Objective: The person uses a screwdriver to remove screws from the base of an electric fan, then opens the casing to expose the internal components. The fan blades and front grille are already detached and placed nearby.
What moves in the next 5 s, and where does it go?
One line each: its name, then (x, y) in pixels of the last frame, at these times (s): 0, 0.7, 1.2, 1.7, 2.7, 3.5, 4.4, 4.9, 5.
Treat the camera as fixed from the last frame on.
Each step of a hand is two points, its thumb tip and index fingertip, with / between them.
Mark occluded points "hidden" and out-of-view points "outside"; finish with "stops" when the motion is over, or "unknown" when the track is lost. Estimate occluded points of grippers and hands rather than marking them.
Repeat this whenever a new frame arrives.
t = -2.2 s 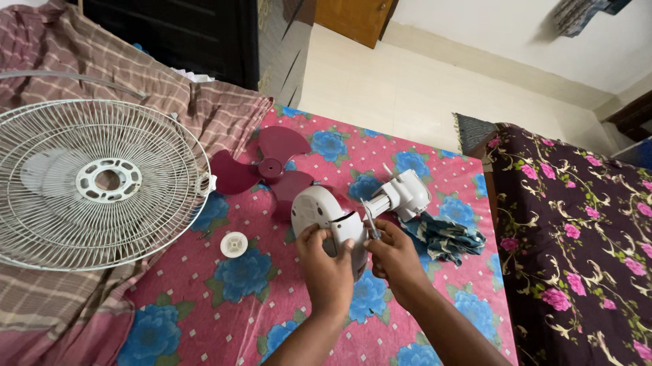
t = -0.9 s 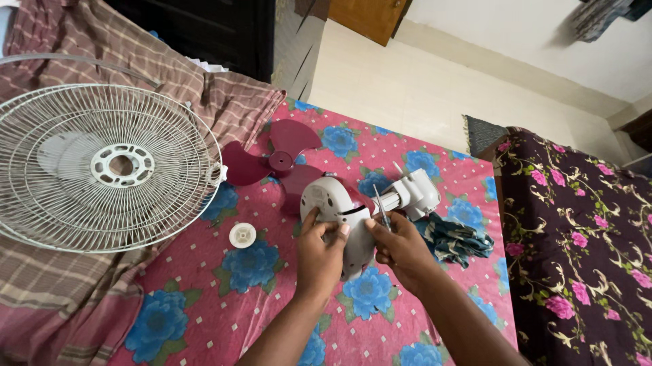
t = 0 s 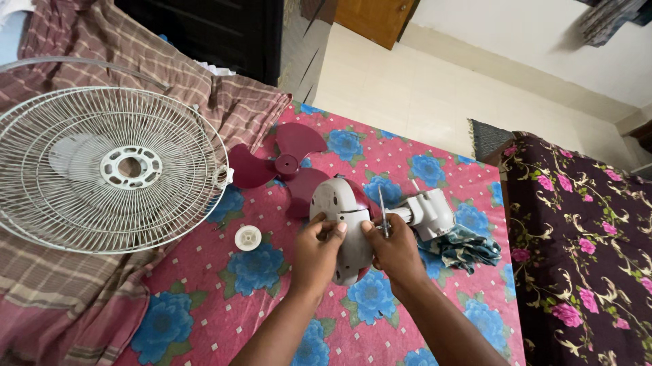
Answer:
white fan body with base and motor: (351, 210) (343, 201) (338, 200) (342, 200) (346, 195) (348, 197) (352, 198) stops
screwdriver: (384, 219) (369, 201) (381, 201) (389, 209) (385, 199) (392, 211) (394, 225) stops
white fan base cover panel: (354, 238) (350, 223) (354, 219) (359, 218) (355, 210) (360, 215) (364, 221) (367, 221) (370, 220)
left hand: (344, 228)/(343, 233) (360, 257)/(325, 203) (360, 249)/(327, 204) (357, 247)/(329, 203) (362, 247)/(328, 191) (362, 247)/(329, 197) (355, 261)/(331, 193) (357, 251)/(335, 197) (358, 255)/(337, 193)
right hand: (363, 223)/(370, 227) (358, 210)/(360, 218) (368, 208)/(364, 209) (376, 210)/(375, 210) (370, 203)/(364, 198) (376, 208)/(371, 209) (382, 221)/(380, 223) (387, 223)/(382, 223) (388, 218)/(384, 220)

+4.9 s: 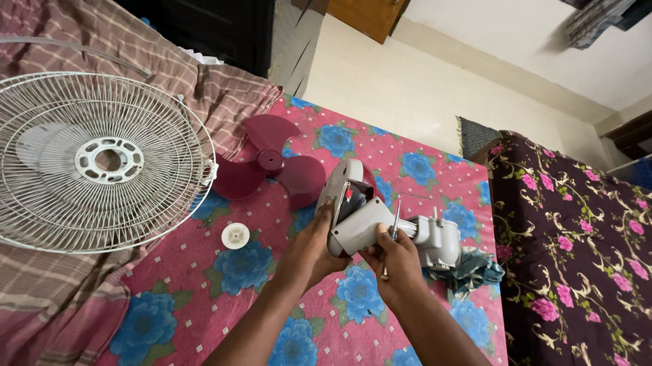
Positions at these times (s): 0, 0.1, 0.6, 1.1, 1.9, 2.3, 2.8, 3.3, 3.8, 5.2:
white fan body with base and motor: (351, 201) (353, 201) (355, 206) (371, 244) (368, 266) (365, 264) (362, 264) (364, 265) (357, 265) (352, 265)
screwdriver: (393, 233) (394, 232) (393, 227) (417, 250) (408, 264) (409, 262) (408, 259) (413, 265) (398, 247) (365, 235)
white fan base cover panel: (362, 226) (365, 224) (364, 221) (385, 253) (380, 272) (381, 271) (380, 269) (383, 274) (370, 268) (351, 265)
left hand: (352, 257)/(330, 200) (352, 261)/(332, 197) (380, 177)/(373, 141) (390, 208)/(371, 200) (354, 239)/(360, 230) (350, 233)/(354, 226) (348, 230)/(351, 224) (352, 234)/(354, 226) (352, 228)/(352, 226) (346, 221)/(345, 231)
right hand: (382, 228)/(378, 228) (384, 223)/(379, 225) (385, 220)/(376, 217) (407, 242)/(398, 243) (395, 253)/(386, 249) (396, 251)/(392, 252) (397, 251)/(392, 249) (404, 255)/(398, 253) (381, 248)/(375, 243) (353, 248)/(366, 252)

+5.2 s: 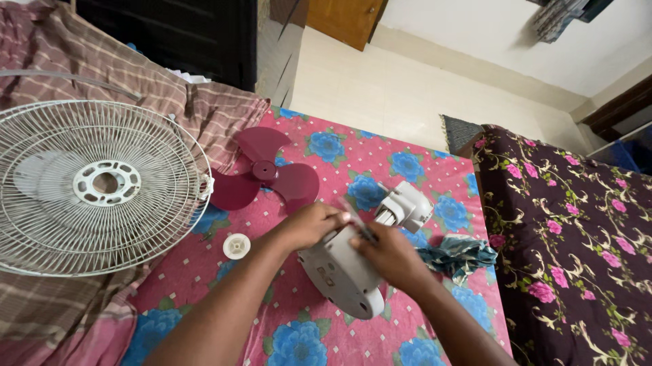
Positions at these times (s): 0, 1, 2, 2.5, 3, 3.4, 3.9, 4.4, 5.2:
white fan body with base and motor: (354, 259) (366, 265) (367, 266) (369, 266) (383, 269) (382, 265) stops
screwdriver: (365, 230) (410, 257) (376, 238) (373, 245) (394, 242) (430, 289) (441, 335) (431, 321) (424, 310)
white fan base cover panel: (354, 258) (385, 271) (367, 270) (365, 274) (376, 283) stops
left hand: (345, 218)/(345, 228) (340, 285)/(359, 228) (343, 285)/(360, 233) (343, 289)/(362, 235) (374, 305)/(382, 232) (381, 311)/(391, 264) (377, 314)/(391, 267) stops
right hand: (355, 243)/(367, 246) (398, 251)/(390, 251) (367, 253)/(371, 251) (361, 257)/(368, 247) (372, 258)/(384, 245) (437, 300)/(425, 276) (441, 338)/(445, 335) (430, 325)/(431, 324) (421, 309)/(430, 312)

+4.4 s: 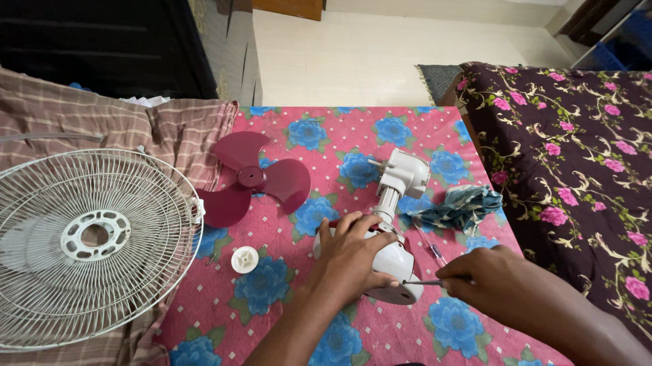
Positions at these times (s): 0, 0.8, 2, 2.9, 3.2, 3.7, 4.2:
white fan body with base and motor: (382, 242) (379, 241) (373, 241) (371, 240) stops
screwdriver: (444, 283) (435, 274) (436, 276) (429, 273) (427, 276) (429, 268) (432, 272)
right hand: (444, 287)/(445, 284) (431, 274)/(441, 274) (440, 280)/(445, 292) (430, 272)/(429, 275) (432, 274)/(439, 279) (433, 272)/(430, 278) (433, 273)/(427, 274)

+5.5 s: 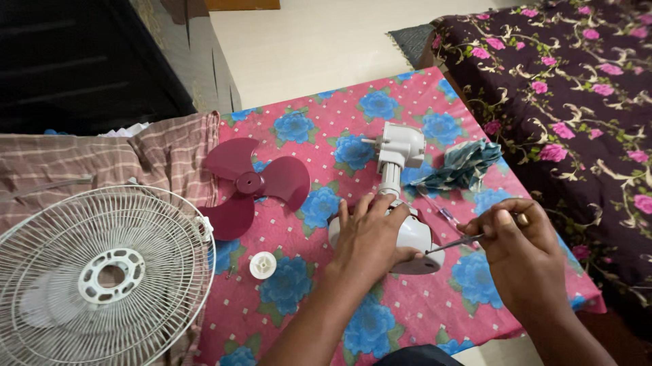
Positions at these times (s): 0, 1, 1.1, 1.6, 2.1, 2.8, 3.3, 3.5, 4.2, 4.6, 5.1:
screwdriver: (476, 237) (451, 240) (454, 240) (449, 239) (451, 237) (451, 242) (448, 229) (447, 231) stops
left hand: (419, 260)/(405, 212) (416, 265)/(405, 216) (416, 265)/(405, 215) (414, 266)/(405, 216) stops
right hand: (500, 213)/(496, 212) (495, 205)/(474, 222) (501, 213)/(480, 225) (492, 212)/(474, 223) (501, 213)/(474, 222) (509, 198)/(467, 228) (499, 193)/(461, 215) (496, 203)/(461, 217) (505, 210)/(469, 217) (500, 212)/(471, 215) (499, 209)/(466, 220)

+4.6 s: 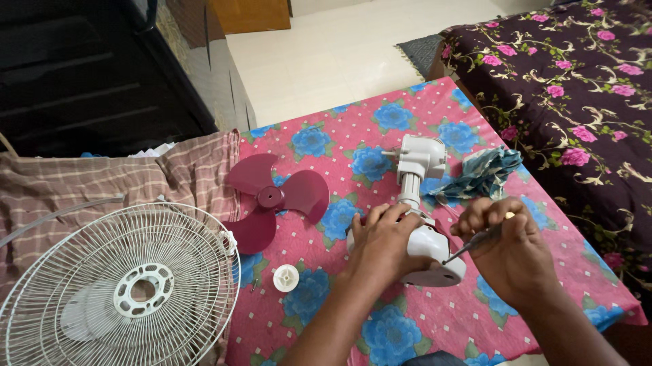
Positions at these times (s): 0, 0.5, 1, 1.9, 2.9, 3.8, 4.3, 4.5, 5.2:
screwdriver: (477, 240) (476, 240) (476, 248) (474, 268) (482, 251) (471, 247) (476, 246) (472, 245) (472, 241)
left hand: (432, 273)/(422, 225) (435, 273)/(424, 227) (438, 274)/(424, 223) (426, 276)/(415, 224) (420, 274)/(420, 220) stops
right hand: (526, 217)/(495, 221) (524, 214)/(490, 227) (526, 216)/(514, 243) (447, 275)/(451, 245) (544, 227)/(522, 257) (510, 226)/(499, 239) (517, 224)/(501, 238) (516, 218)/(493, 237) (523, 226)/(492, 236)

